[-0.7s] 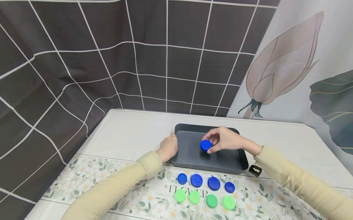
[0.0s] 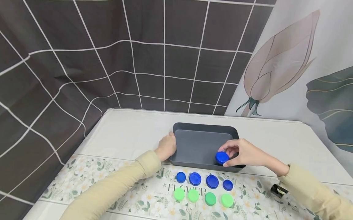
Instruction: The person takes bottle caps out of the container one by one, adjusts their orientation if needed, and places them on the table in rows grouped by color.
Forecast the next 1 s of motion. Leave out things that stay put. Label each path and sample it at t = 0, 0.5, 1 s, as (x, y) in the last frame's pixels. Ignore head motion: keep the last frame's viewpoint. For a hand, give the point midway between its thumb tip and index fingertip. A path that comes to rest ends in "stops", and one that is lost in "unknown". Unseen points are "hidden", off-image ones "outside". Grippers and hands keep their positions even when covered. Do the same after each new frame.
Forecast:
blue bottle cap: (222, 158) (234, 170) (243, 186)
right hand: (224, 159) (236, 173) (246, 188)

